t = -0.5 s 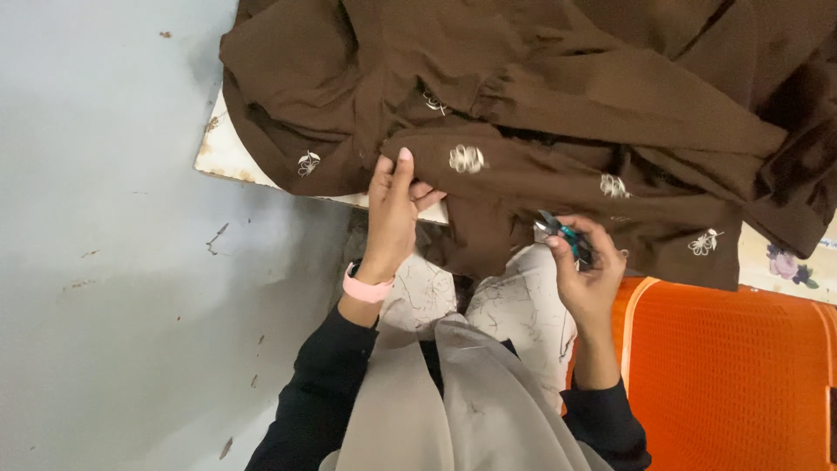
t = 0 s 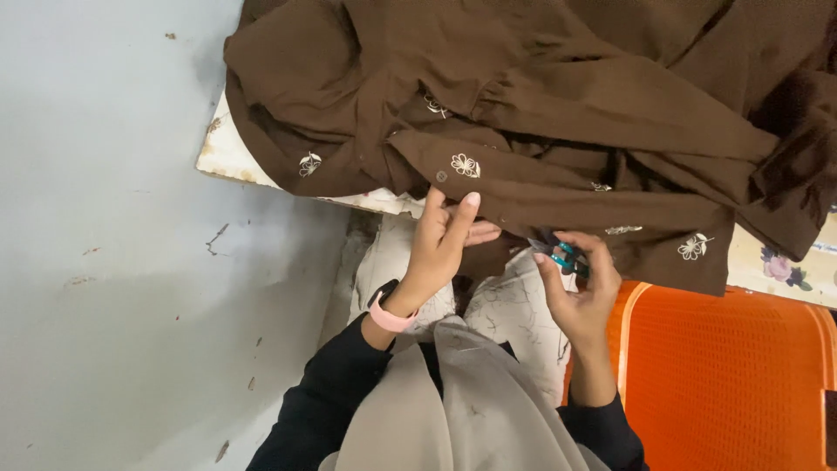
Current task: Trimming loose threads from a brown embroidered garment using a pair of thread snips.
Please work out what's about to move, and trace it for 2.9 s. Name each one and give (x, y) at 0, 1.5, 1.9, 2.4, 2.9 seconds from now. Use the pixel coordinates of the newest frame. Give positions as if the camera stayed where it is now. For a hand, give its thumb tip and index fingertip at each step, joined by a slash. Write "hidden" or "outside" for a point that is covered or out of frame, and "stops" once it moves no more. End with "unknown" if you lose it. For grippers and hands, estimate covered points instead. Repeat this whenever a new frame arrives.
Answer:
teal thread snips: (560, 254) (556, 237) (599, 246) (584, 247) (535, 319)
left hand: (472, 201)/(461, 169) (438, 174)/(430, 170) (403, 124)/(396, 134) (402, 113)/(394, 120) (395, 83)/(390, 96)
right hand: (536, 251)/(559, 235) (564, 232)/(567, 231) (600, 240)/(612, 237) (567, 244)/(588, 230) (531, 316)/(520, 302)

